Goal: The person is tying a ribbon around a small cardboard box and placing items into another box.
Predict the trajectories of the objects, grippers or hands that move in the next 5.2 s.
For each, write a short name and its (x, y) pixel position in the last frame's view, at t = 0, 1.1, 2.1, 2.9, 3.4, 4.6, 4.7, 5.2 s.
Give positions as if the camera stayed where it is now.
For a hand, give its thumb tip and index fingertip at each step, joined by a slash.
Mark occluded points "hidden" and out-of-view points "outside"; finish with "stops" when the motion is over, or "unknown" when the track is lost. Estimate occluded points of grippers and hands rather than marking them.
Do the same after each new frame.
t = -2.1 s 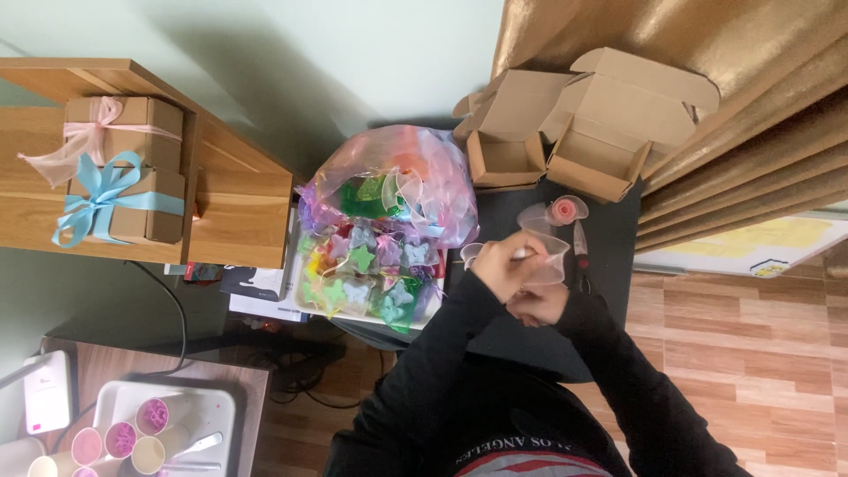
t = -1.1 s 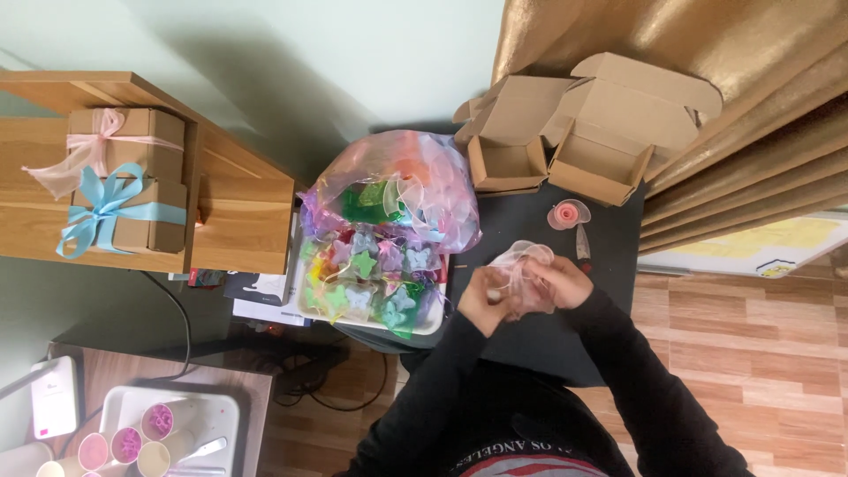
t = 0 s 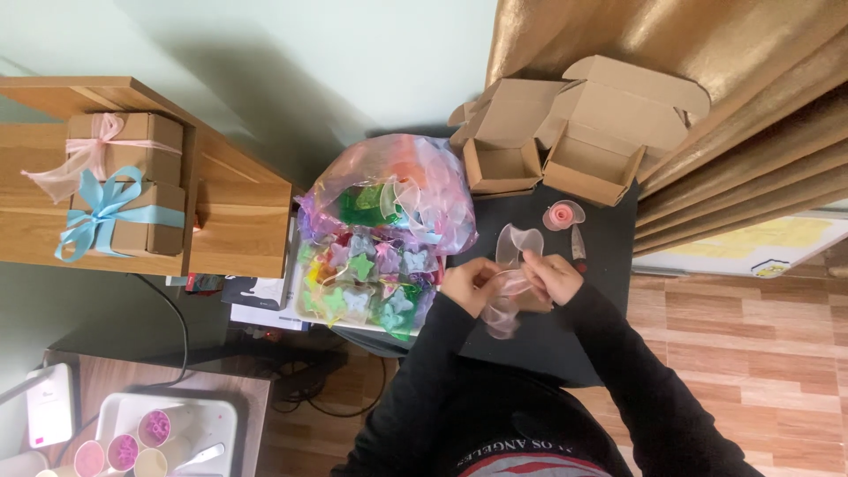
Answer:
left hand: (498, 285)/(499, 270) (498, 267)/(512, 285) (494, 280)/(499, 285) (462, 257)/(459, 259) (423, 252)/(425, 254) (456, 271)/(452, 275) (457, 269)/(451, 275) (503, 228)/(496, 235)
right hand: (531, 250)/(547, 284) (514, 293)/(504, 285) (522, 306)/(517, 293) (550, 289)/(550, 301) (599, 261)/(589, 285) (593, 270)/(592, 295) (593, 274)/(592, 301) (539, 323)/(536, 329)

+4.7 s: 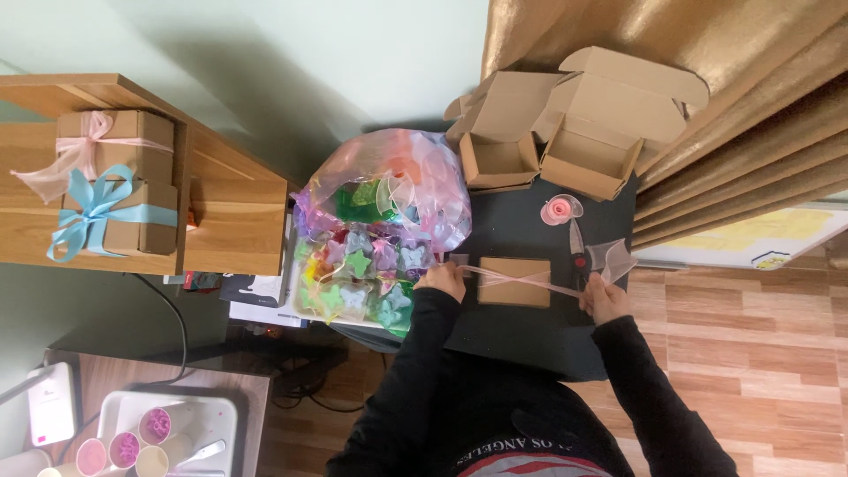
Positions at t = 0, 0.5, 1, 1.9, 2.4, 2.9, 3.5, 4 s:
small closed cardboard box: (514, 282) (514, 282) (518, 286) (533, 291) (520, 289) (514, 296) stops
length of sheer pink ribbon: (514, 278) (525, 281) (527, 289) (544, 290) (536, 285) (571, 280) (544, 278) (523, 277)
left hand: (457, 268)/(452, 274) (503, 226)/(497, 233) (529, 257)/(518, 240) (505, 304)/(537, 299) (488, 307)/(517, 298) (487, 294)/(486, 282) (559, 292)/(568, 263) (509, 251)/(500, 215)
right hand: (595, 272)/(594, 299) (540, 322)/(537, 328) (535, 319)/(520, 322) (570, 300)/(561, 292) (565, 303)/(561, 303) (566, 285)/(554, 294) (553, 285)/(551, 270) (499, 276)/(487, 281)

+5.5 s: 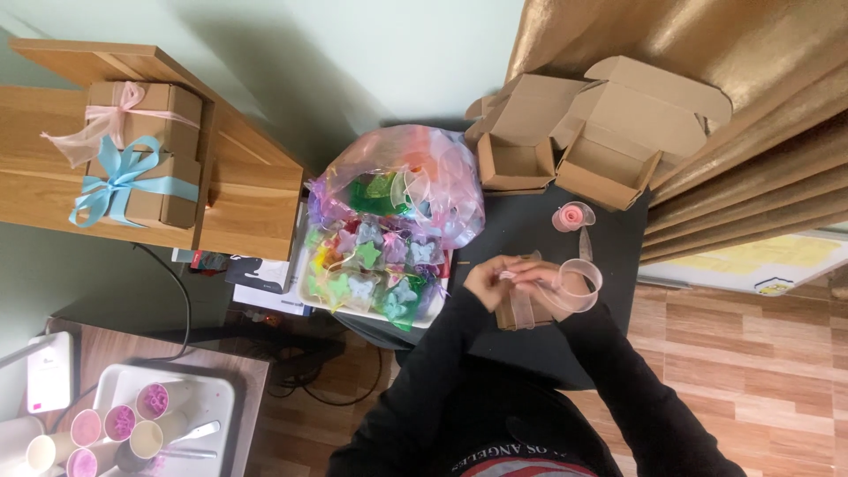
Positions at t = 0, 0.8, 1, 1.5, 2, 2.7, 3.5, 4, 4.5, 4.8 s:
length of sheer pink ribbon: (537, 281) (512, 289) (512, 286) (515, 286) stops
left hand: (511, 281)/(517, 261) (441, 280)/(447, 271) (438, 276)/(437, 269) (470, 275)/(464, 263) (497, 283)/(489, 271) (504, 282)/(494, 291) (483, 280)/(473, 284) (486, 271)/(473, 273) (524, 332)/(502, 245) (517, 331)/(499, 250)
right hand: (519, 287)/(514, 279) (565, 280)/(575, 294) (578, 277)/(586, 289) (590, 252)/(583, 258) (537, 291)/(535, 262) (545, 281)/(547, 278) (562, 288)/(563, 290) (559, 289)/(562, 289) (541, 286)/(556, 288) (538, 285)/(555, 288)

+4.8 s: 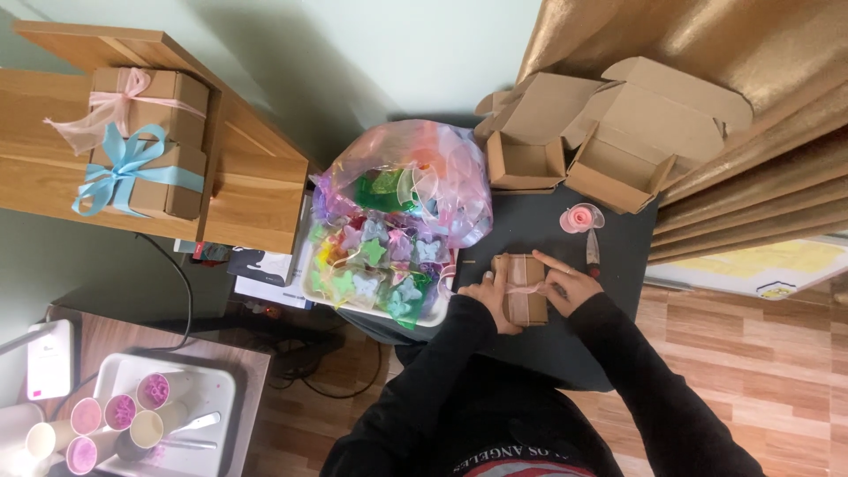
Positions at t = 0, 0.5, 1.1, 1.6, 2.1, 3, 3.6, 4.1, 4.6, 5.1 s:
left hand: (518, 334)/(502, 251) (518, 334)/(496, 253) (485, 275)/(474, 281) (498, 288)/(507, 286) (514, 290)/(516, 286) (519, 278)/(525, 273) (529, 286)/(508, 275) (523, 285)/(513, 279) (524, 282)/(530, 276) (520, 282)/(505, 261)
right hand: (540, 289)/(557, 292) (548, 294)/(556, 295) (569, 292)/(569, 296) (557, 301)/(550, 303) (553, 301)/(548, 295) (536, 278)/(530, 268) (526, 286)/(522, 271) (520, 298)/(515, 275) (522, 291)/(515, 278) (526, 287)/(512, 281)

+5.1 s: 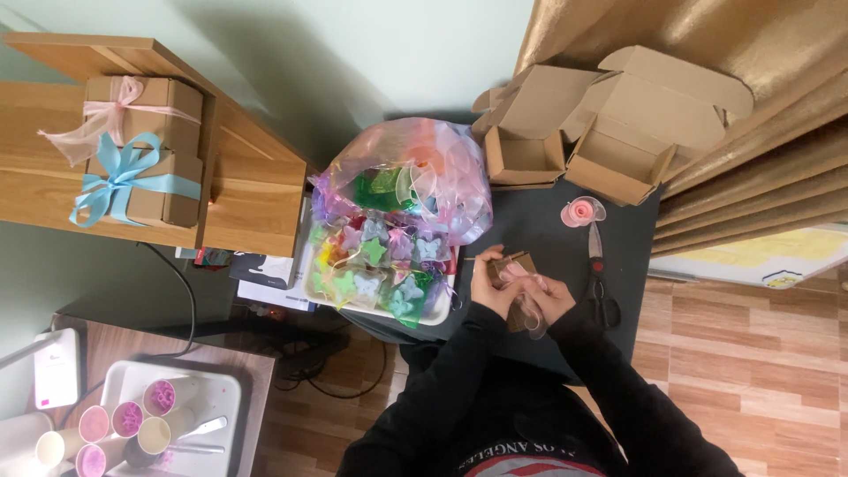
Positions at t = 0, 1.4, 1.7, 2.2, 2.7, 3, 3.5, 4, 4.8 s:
left hand: (522, 277)/(505, 257) (520, 296)/(518, 284) (518, 287)/(521, 273) (512, 284)/(519, 277) (512, 285)/(505, 269) (506, 283)/(494, 270) (492, 283)/(489, 275) (490, 276)/(483, 270) (494, 275)/(489, 270)
right hand: (527, 283)/(513, 277) (536, 289)/(537, 290) (525, 301)/(521, 294) (528, 303)/(525, 292) (532, 301)/(527, 291) (538, 303)/(531, 296) (555, 308)/(555, 301) (560, 309)/(564, 305) (527, 275)/(536, 274)

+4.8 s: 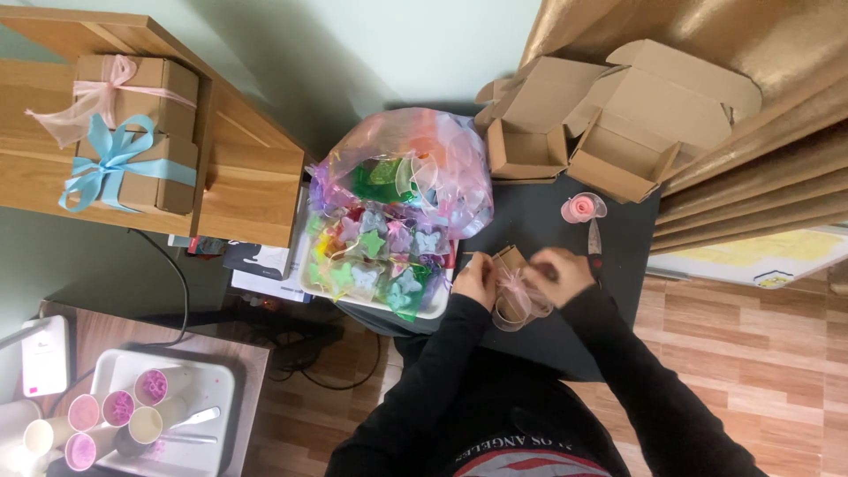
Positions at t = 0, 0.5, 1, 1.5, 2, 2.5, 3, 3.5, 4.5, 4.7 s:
left hand: (494, 269)/(489, 264) (487, 268)/(481, 260) (497, 272)/(496, 269) (526, 291)/(535, 279) (520, 294)/(527, 285) (505, 273)/(499, 267) (512, 275)/(498, 270) (497, 272)/(495, 270) (487, 262)/(485, 261) (492, 264)/(488, 261)
right hand: (527, 270)/(536, 270) (517, 255)/(518, 256) (540, 265)/(547, 256) (536, 300)/(537, 288) (543, 297)/(542, 289) (536, 294)/(534, 283) (536, 291)/(534, 284) (539, 295)/(539, 283) (547, 302)/(549, 296) (546, 301)/(548, 294)

